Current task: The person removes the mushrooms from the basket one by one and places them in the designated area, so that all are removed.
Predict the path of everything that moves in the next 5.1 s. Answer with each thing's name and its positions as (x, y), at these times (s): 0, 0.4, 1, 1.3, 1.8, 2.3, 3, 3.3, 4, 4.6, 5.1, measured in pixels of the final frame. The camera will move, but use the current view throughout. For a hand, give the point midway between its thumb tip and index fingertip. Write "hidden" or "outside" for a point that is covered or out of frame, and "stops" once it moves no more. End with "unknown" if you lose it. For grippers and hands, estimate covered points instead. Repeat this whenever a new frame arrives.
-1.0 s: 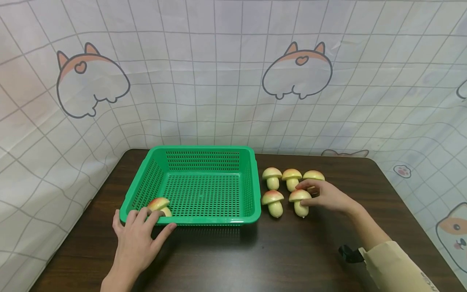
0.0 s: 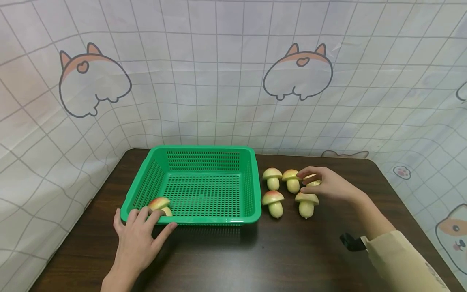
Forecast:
yellow toy mushroom with reddish cap: (161, 207) (161, 207) (161, 207) (161, 207) (161, 207) (161, 207) (161, 207) (161, 207) (175, 210) (180, 210) (182, 206)
right hand: (296, 182) (280, 175) (253, 172) (237, 174) (211, 177) (191, 179) (170, 192) (167, 196) (171, 211) (175, 210) (175, 205)

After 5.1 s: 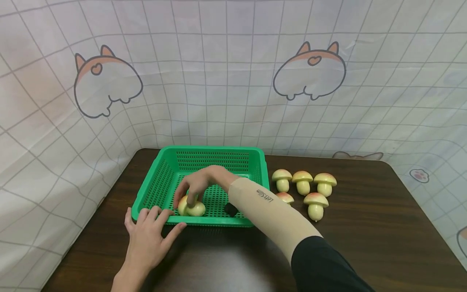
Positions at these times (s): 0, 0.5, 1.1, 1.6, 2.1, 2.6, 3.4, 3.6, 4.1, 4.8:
yellow toy mushroom with reddish cap: (190, 206) (195, 192) (207, 171) (227, 166) (255, 164) (279, 171) (314, 185) (322, 188) (334, 194) (342, 203)
right hand: (184, 204) (190, 190) (201, 170) (220, 165) (247, 163) (271, 167) (306, 179) (313, 181) (327, 185) (331, 194)

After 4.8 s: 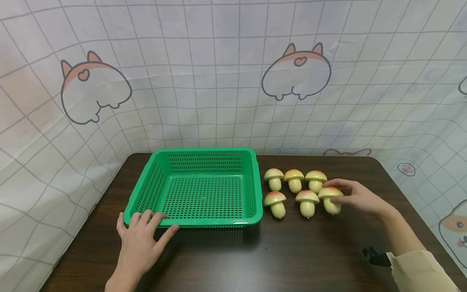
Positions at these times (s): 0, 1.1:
yellow toy mushroom with reddish cap: (331, 200) (320, 204)

